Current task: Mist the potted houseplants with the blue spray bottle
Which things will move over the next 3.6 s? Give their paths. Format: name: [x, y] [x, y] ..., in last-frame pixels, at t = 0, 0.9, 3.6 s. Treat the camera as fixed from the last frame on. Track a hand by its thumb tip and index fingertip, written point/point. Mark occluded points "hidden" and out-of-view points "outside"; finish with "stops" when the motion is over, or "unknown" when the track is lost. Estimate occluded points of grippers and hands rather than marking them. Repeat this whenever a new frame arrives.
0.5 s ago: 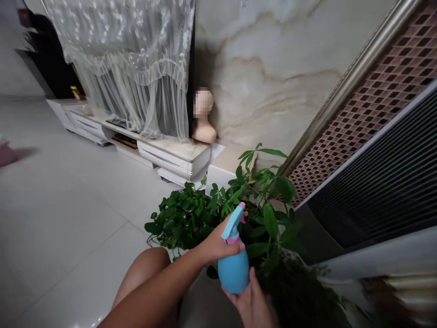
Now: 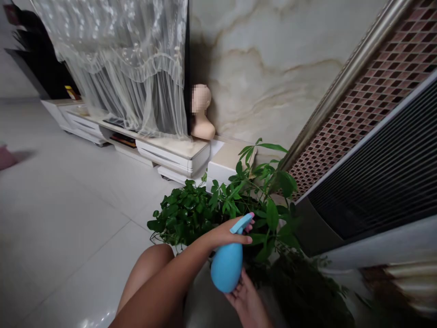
blue spray bottle: [229, 260] [229, 256] [253, 278]
left hand: [253, 244]/[255, 216] [238, 231]/[241, 227] [243, 229]/[252, 219]

